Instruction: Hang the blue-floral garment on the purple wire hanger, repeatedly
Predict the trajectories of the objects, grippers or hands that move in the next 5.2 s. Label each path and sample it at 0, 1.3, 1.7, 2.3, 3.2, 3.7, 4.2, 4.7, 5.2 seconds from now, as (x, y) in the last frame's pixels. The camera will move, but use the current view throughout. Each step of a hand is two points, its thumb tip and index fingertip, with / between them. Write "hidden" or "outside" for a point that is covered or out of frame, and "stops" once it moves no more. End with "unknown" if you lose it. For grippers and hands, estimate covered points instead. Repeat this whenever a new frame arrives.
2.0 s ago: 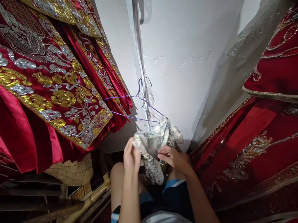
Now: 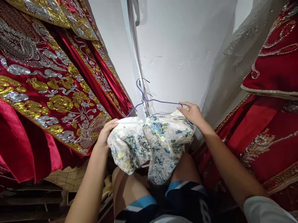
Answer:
blue-floral white garment: (153, 144) hidden (149, 140) (155, 129) (152, 140) (117, 178) (154, 142) (151, 144) (147, 142)
purple wire hanger: (147, 108) hidden (142, 104) (140, 98) (127, 108) (123, 148) (158, 108) (144, 114) (148, 114)

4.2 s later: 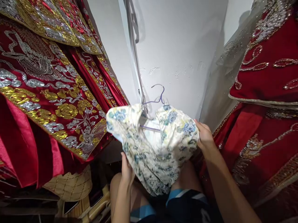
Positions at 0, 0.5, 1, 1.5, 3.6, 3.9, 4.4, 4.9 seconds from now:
blue-floral white garment: (153, 147) (150, 150) (146, 147) (147, 148) (150, 147) (153, 168) (159, 183) (160, 156)
purple wire hanger: (156, 115) (143, 120) (147, 120) stops
left hand: (125, 151)/(135, 145) (146, 166)/(141, 156) (152, 168)/(147, 158) (146, 165)/(141, 158) (119, 151)/(121, 145) (128, 150)/(128, 150) (153, 157)/(155, 159) (136, 169)/(139, 170)
right hand: (192, 119)/(190, 123) (184, 121)/(181, 125) (161, 159)/(162, 169) (153, 164)/(158, 169) (160, 155)/(162, 159) (169, 157)/(175, 164) (156, 177)/(151, 168) (172, 127)/(172, 127)

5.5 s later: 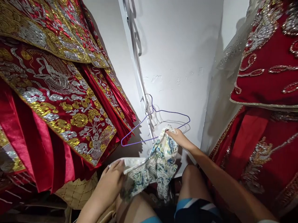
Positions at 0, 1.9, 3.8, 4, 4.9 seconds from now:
blue-floral white garment: (156, 164) (155, 156) (147, 157) (148, 154) (150, 151)
purple wire hanger: (155, 123) (150, 118) (152, 123) (147, 124) (147, 124)
right hand: (165, 131)/(167, 136) (191, 127)/(181, 129) (170, 163)/(171, 169) (163, 169)/(168, 178) (166, 172)/(171, 181)

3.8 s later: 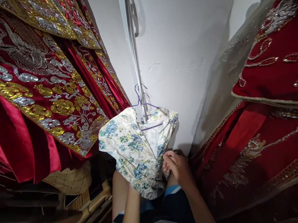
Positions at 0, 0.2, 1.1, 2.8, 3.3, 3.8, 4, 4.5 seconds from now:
blue-floral white garment: (140, 149) (141, 146) (143, 143) (145, 139) (150, 136) (159, 150) (163, 161) (157, 160)
right hand: (162, 156)/(163, 161) (155, 161)/(159, 169) (158, 164)/(162, 172) (142, 123)/(143, 126) (151, 149)/(152, 153) (165, 150)/(164, 156) (156, 162)/(152, 153) (162, 129)/(158, 121)

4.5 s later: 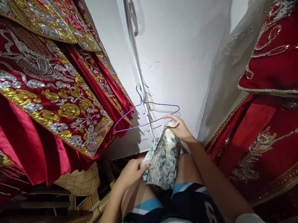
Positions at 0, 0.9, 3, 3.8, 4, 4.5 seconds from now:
blue-floral white garment: (163, 158) (147, 149) (161, 132) (155, 138) (153, 143) (155, 137)
purple wire hanger: (145, 114) (145, 114) (143, 109) (144, 106) (143, 107) (131, 112)
left hand: (149, 164)/(147, 169) (119, 122)/(123, 120) (124, 129)/(124, 127) (121, 119)/(122, 120) (119, 117)/(120, 118) (119, 123)/(119, 124)
right hand: (167, 127)/(162, 119) (161, 125)/(169, 127) (186, 95)/(185, 100) unknown

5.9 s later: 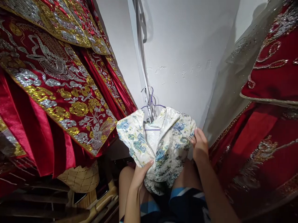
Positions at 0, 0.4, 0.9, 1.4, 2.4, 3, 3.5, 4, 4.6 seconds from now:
blue-floral white garment: (157, 147) (148, 143) (148, 145) (150, 142) (155, 140) (153, 138) (162, 142) (168, 164) (155, 157)
left hand: (153, 160)/(147, 150) (156, 161)/(152, 152) (152, 160)/(145, 152) (157, 163)/(159, 163) (144, 111)/(148, 113) (132, 110)/(134, 111) unknown
right hand: (195, 130)/(192, 129) (156, 161)/(160, 171) (160, 161)/(162, 170) (156, 160)/(154, 168) (155, 124)/(155, 130) (156, 130)/(157, 136) (176, 144)/(177, 150) (160, 159)/(155, 153) (165, 123)/(161, 118)

